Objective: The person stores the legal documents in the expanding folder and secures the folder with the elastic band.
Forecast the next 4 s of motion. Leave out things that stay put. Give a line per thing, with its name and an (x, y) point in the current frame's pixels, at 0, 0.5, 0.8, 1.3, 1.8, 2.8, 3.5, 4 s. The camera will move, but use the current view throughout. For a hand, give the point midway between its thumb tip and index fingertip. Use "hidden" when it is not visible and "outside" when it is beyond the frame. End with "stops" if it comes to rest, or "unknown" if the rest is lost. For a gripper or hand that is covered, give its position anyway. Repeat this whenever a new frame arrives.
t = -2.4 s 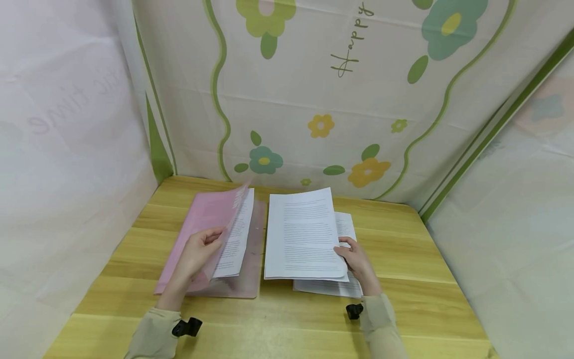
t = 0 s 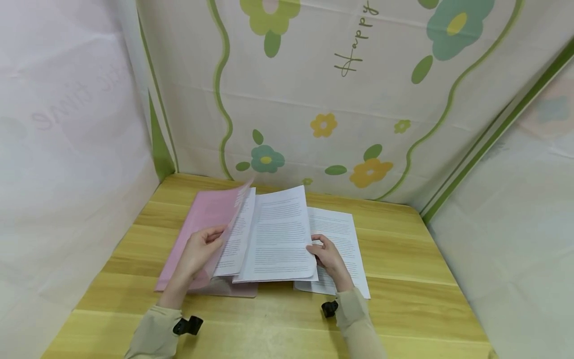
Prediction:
stack of printed documents: (276, 236) (270, 235) (268, 234) (266, 236) (265, 238) (260, 238) stops
right hand: (308, 245) (302, 244) (299, 243) (293, 242) (290, 244) (279, 244) (276, 246) (269, 244)

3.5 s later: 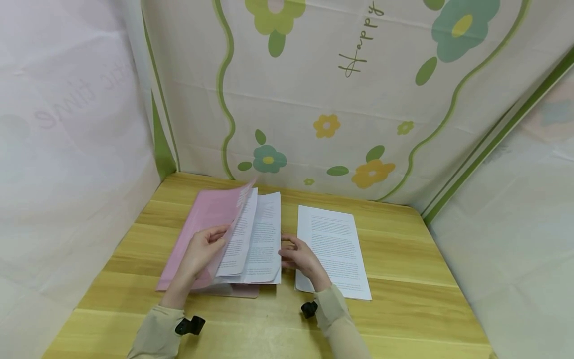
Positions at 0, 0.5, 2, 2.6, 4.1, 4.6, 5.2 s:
stack of printed documents: (261, 240) (258, 238) (253, 239) (250, 239) (249, 239) hidden hidden
right hand: (278, 246) (271, 245) (254, 244) (249, 246) (253, 247) (268, 245) (289, 245)

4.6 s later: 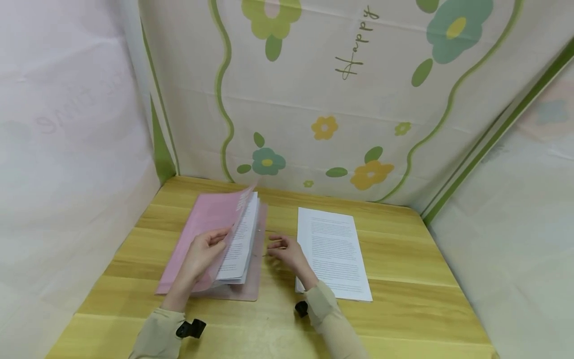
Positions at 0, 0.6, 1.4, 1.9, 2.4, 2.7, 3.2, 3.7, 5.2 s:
right hand: (268, 247) (289, 247) (324, 250) (341, 253) (351, 256) (355, 257) (358, 261) (357, 264) (357, 266)

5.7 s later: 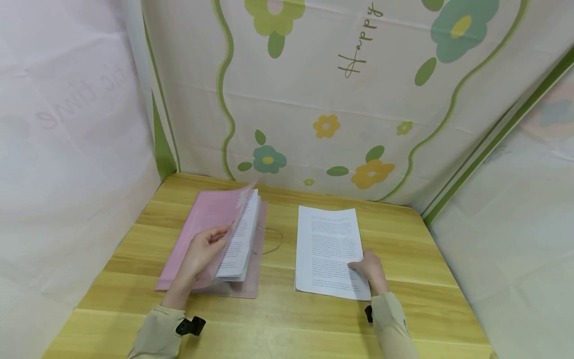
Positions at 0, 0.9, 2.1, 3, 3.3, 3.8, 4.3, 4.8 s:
stack of printed documents: (331, 251) (328, 250) (316, 240) (300, 239) (295, 238) (291, 238) stops
right hand: (358, 265) (361, 263) (347, 257) (330, 255) (325, 254) (321, 254) stops

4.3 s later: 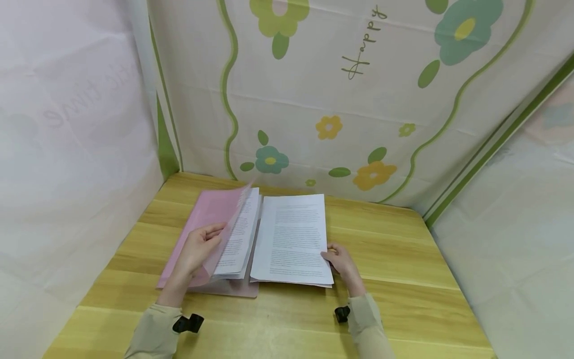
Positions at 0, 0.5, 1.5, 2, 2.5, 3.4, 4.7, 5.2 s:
stack of printed documents: (292, 238) (291, 237) (281, 239) (278, 242) (275, 238) (270, 240) (264, 242) (262, 243)
right hand: (322, 254) (320, 253) (308, 254) (306, 256) (302, 251) (295, 248) (281, 247) (275, 247)

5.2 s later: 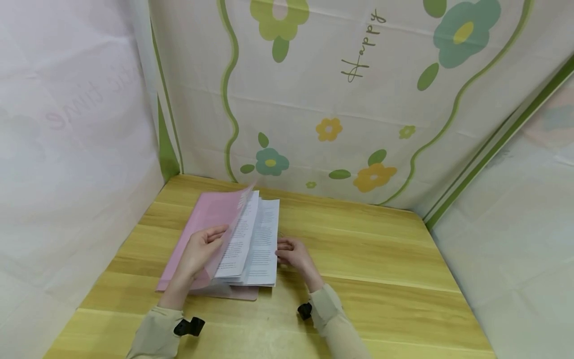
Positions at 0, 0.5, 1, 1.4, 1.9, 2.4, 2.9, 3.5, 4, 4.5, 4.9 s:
left hand: (222, 234) (222, 234) (222, 234) (222, 234) (221, 233) (221, 234) (223, 236) (238, 245) (248, 266) (254, 273) (250, 272)
right hand: (275, 248) (270, 247) (265, 248) (261, 249) (256, 250) (253, 251) (252, 251) (263, 250) (278, 245) (284, 242) (279, 243)

